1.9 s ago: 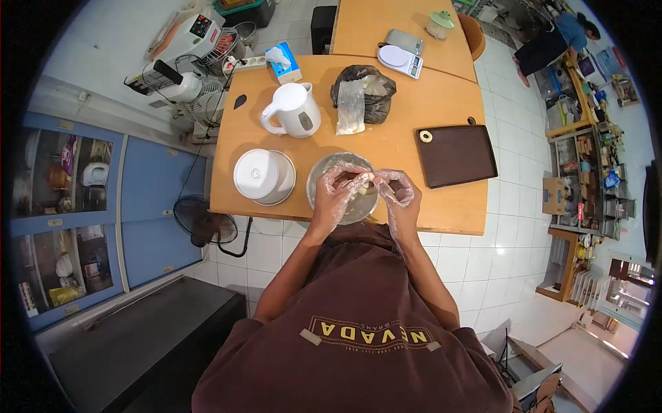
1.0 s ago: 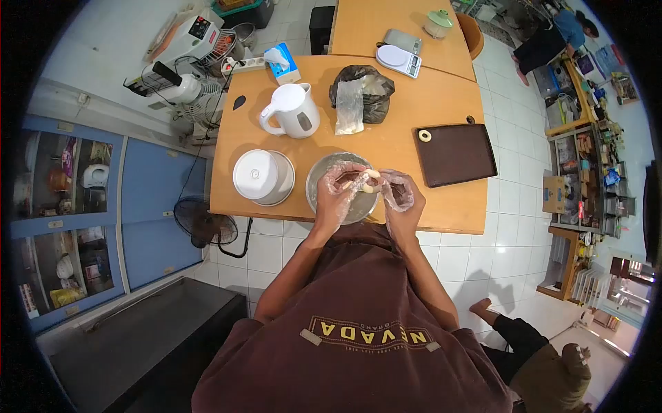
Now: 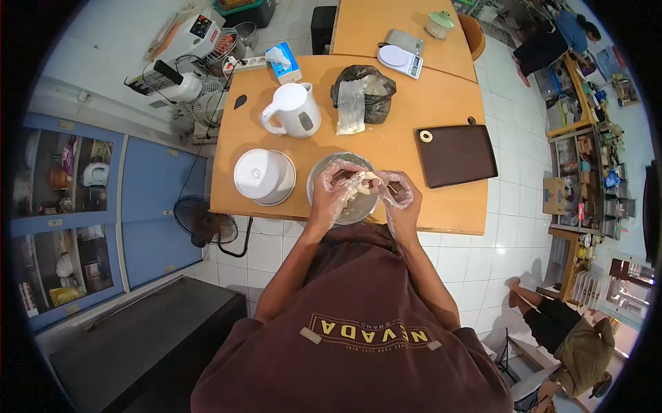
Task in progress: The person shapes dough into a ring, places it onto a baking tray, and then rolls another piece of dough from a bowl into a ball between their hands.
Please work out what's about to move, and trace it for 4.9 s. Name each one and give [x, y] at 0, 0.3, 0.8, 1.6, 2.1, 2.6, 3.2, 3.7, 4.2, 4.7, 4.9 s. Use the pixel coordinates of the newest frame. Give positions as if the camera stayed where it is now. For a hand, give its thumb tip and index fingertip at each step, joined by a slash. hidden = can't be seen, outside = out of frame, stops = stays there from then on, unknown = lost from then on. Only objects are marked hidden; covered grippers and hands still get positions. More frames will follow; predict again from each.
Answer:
left hand: [361, 178]/[361, 172] [359, 179]/[360, 172] [360, 178]/[362, 171] [363, 182]/[363, 172] [367, 184]/[369, 174] [363, 183]/[365, 169] [355, 181]/[356, 167] [352, 178]/[354, 170] [348, 171]/[353, 169] [350, 175]/[353, 171] [353, 175]/[354, 170]

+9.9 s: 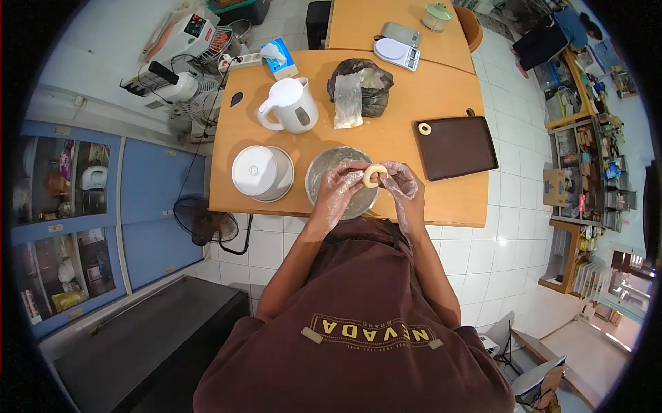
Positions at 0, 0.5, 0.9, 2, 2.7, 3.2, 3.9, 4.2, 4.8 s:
left hand: [357, 172]/[365, 166] [358, 174]/[365, 167] [359, 169]/[366, 164] [358, 170]/[365, 165] [359, 172]/[364, 167] [365, 177]/[366, 173] [368, 180]/[368, 175] stops

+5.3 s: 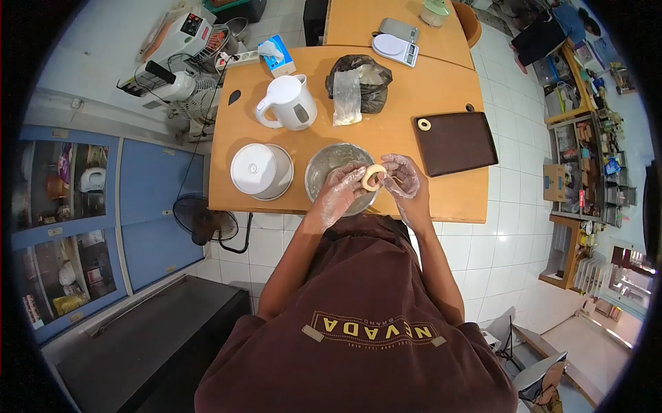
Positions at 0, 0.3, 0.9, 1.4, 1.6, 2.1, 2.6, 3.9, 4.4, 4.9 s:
pale dough ring: [373, 178] [374, 182] [377, 182] [381, 185] [381, 185] [379, 183] [385, 183] [471, 166] [472, 168] [445, 134]
left hand: [356, 171]/[365, 167] [357, 171]/[365, 166] [362, 171]/[368, 168] [370, 175]/[374, 169] [376, 177]/[378, 172] [363, 175]/[363, 173] [367, 177]/[374, 168] [470, 160]/[467, 153] [471, 169]/[466, 163] [444, 135]/[441, 132]
right hand: [380, 175]/[384, 159] [379, 180]/[382, 161] [385, 182]/[385, 170] [390, 182]/[393, 169] [389, 184]/[394, 169] [388, 182]/[391, 173] [396, 180]/[398, 171] [481, 167]/[481, 155] [482, 166]/[480, 157] [452, 133]/[451, 126]

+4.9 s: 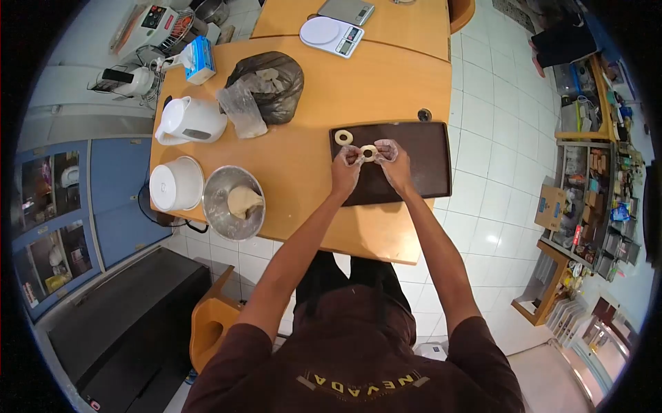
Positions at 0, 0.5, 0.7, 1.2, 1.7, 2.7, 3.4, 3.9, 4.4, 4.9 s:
pale dough ring: [368, 153] [366, 135] stops
left hand: [362, 157]/[359, 153] [370, 166]/[366, 147] [369, 169]/[368, 146] [372, 175]/[372, 155] [372, 173]/[373, 155] [300, 236]/[295, 214] [209, 215]/[205, 200] [240, 214]/[241, 185] stops
right hand: [374, 154]/[375, 144] [377, 140]/[377, 128] [375, 143]/[374, 131] [376, 147]/[374, 135] [380, 148]/[378, 134] [354, 223]/[351, 208] [244, 213]/[245, 202] [257, 202]/[257, 186] [250, 209]/[255, 192] [252, 212]/[259, 193]

